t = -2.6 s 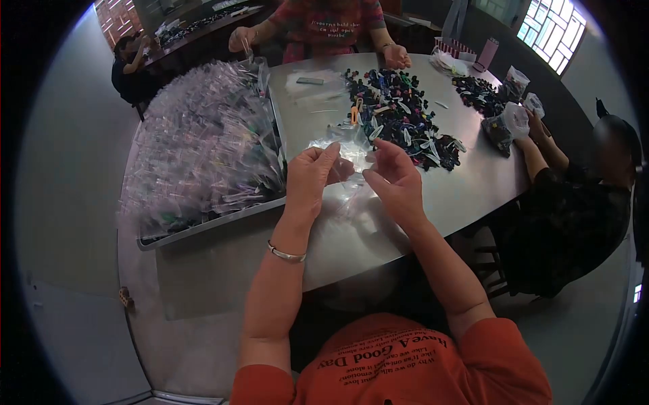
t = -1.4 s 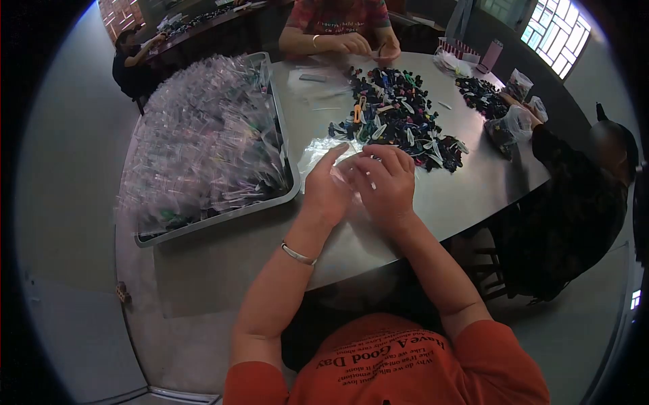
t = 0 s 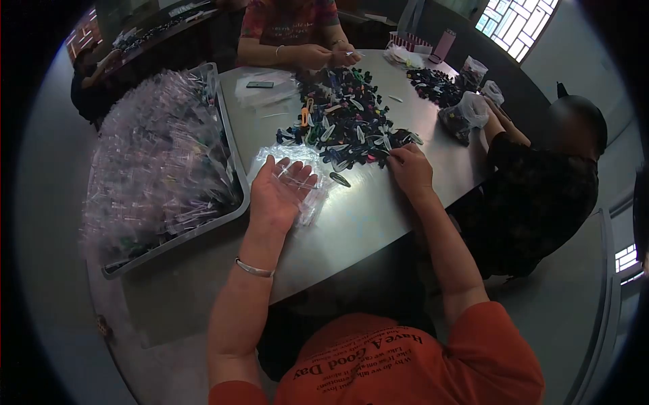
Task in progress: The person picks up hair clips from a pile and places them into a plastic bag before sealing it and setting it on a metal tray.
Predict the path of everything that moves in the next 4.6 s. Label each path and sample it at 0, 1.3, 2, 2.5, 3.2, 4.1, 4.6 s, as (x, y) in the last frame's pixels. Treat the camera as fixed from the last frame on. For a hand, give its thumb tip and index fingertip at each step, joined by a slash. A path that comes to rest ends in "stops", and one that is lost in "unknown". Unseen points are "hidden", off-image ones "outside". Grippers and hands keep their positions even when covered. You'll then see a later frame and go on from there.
dark green snap hair clip: (340, 179) (340, 179) (339, 176) (328, 180) (287, 178) (282, 178) hidden
dark blue hair clip: hidden hidden hidden hidden hidden (343, 160) (281, 184)
left hand: (270, 155)/(286, 161) (254, 167)/(290, 162) (254, 166)/(286, 162) (255, 167)/(289, 162) (256, 165)/(289, 158) (251, 166)/(281, 159) (258, 166)/(293, 157)
right hand: (392, 158)/(393, 153) (367, 179)/(366, 175) (354, 180)/(354, 171) (346, 187)/(348, 187) (341, 170)/(342, 165) (340, 158)/(344, 157) (301, 192)/(298, 190)

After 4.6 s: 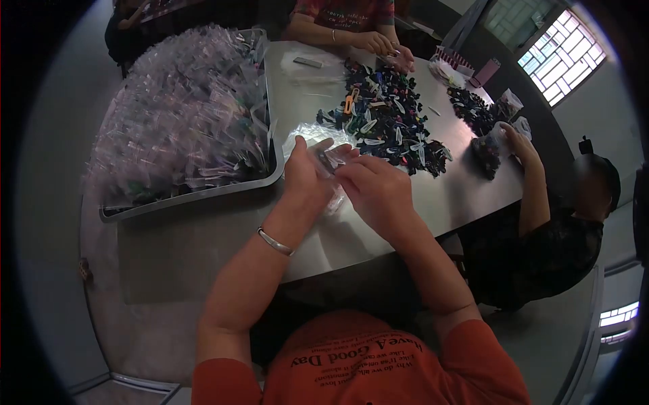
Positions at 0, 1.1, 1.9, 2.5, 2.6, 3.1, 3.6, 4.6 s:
dark blue hair clip: (326, 162) (309, 146) (310, 147) (310, 146) (311, 147) (312, 146) (313, 147) (315, 151)
black hair clip: hidden (414, 167) (414, 169) (399, 169) (408, 173) stops
right hand: (344, 176)/(342, 173) (405, 170)/(409, 161) (413, 176)/(417, 167) (393, 171)/(393, 161) (403, 168)/(403, 158) (412, 164)/(412, 157) (413, 164)/(415, 152) (415, 155)/(411, 148)

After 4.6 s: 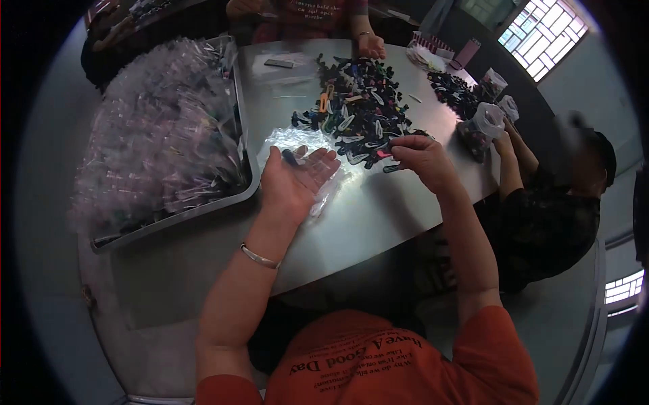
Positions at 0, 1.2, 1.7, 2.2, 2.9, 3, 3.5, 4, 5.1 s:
clear plastic bag: (303, 167) (316, 150) (327, 140) (331, 139) (320, 147) (322, 147) (328, 145) (333, 140) (241, 141)
dark blue hair clip: (290, 158) (304, 148) hidden hidden hidden hidden hidden hidden hidden
left hand: (272, 147)/(308, 148) (278, 147)/(312, 139) (295, 140)/(315, 138) (300, 143)/(311, 140) (295, 145)/(301, 145) (297, 145)/(304, 145) (302, 145)/(309, 147) (301, 146)/(310, 145) (202, 119)/(208, 110)
right hand: (395, 149)/(391, 142) (334, 139)/(344, 112) (354, 127)/(348, 98) (395, 121)/(392, 113) (408, 152)/(410, 146) (401, 151)/(405, 145) (397, 148)/(400, 142) (364, 136)/(368, 125) (253, 118)/(248, 118)

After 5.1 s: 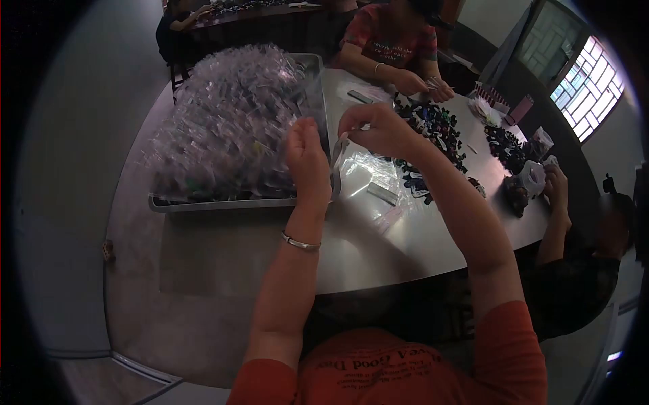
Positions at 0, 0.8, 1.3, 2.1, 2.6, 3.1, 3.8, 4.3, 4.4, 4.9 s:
clear plastic bag: (338, 154) (368, 124) (370, 114) (309, 102) (311, 111) (305, 110) (307, 122) hidden hidden hidden
left hand: (309, 125)/(313, 120) (354, 136)/(344, 122) (337, 131)/(320, 112) (324, 183)/(318, 124) (314, 187)/(316, 130) (306, 185)/(309, 130) (310, 188)/(305, 127) (313, 177)/(306, 125) (315, 165)/(311, 118) (373, 204)/(366, 193)
right hand: (351, 137)/(347, 136) (381, 112)/(379, 112) (380, 100)/(378, 102) (315, 99)/(309, 97) (315, 115)/(316, 97) (304, 126)/(307, 111) (305, 114)/(307, 118) (362, 122)/(356, 111) (387, 136)/(382, 125) (389, 202)/(393, 192)

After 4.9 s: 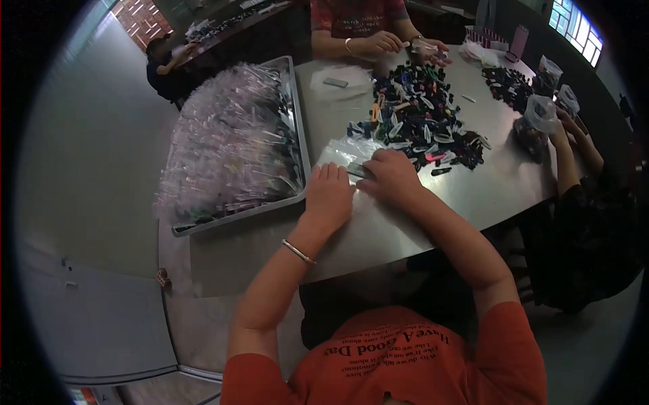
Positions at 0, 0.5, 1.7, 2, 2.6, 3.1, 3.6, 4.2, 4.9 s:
small gray metal bar: (360, 171) (372, 159) (365, 173) (365, 181) stops
clear plastic bag: hidden (348, 171) (339, 163) (359, 144) (371, 146) (368, 146) (368, 146) (368, 142) (354, 144)
left hand: (352, 188)/(343, 179) (349, 179)/(345, 183) (316, 151)/(322, 153) (332, 148)/(340, 151) (349, 154)/(355, 156) (353, 157)/(356, 158) (360, 168)/(363, 149) (350, 157)/(364, 159) (357, 161)/(361, 168)
right hand: (367, 182)/(370, 171) (375, 165)/(380, 157) (370, 174)/(373, 163) (398, 136)/(383, 141) (385, 145)/(385, 146) (362, 178)/(373, 155) (385, 148)/(377, 150) (384, 155)/(380, 162) (372, 172)/(369, 153)

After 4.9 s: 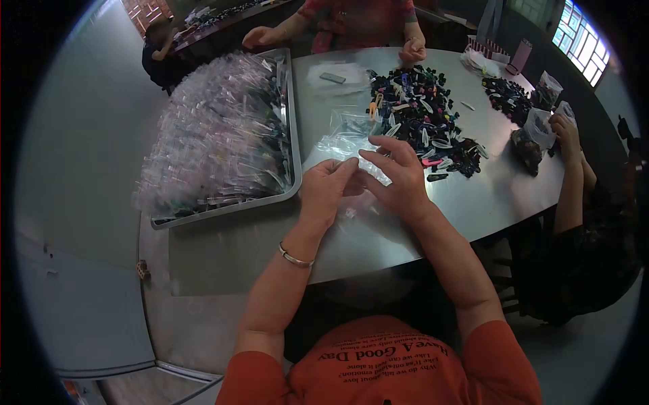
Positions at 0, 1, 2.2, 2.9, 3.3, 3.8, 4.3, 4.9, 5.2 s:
black hair clip: (437, 176) (437, 176) (437, 176) (438, 176) (439, 176) (358, 194) (338, 175) stops
black snap hair clip: hidden hidden hidden hidden hidden hidden hidden (414, 170) (396, 177)
clear plastic bag: (351, 142) (341, 167) (347, 171) (342, 170) (340, 171) (343, 178) stops
left hand: (353, 160)/(356, 168) (323, 144)/(349, 141) (322, 153)/(346, 151) (320, 151)/(340, 157) (316, 150)/(343, 156) (306, 154)/(347, 154) (302, 157)/(340, 155) stops
right hand: (368, 173)/(367, 152) (357, 182)/(351, 172) (355, 179)/(356, 171) (425, 166)/(424, 158) (443, 178)/(445, 174) (378, 200)/(372, 194) (386, 174)/(390, 170) (415, 171)/(425, 170) (405, 189)/(406, 183)

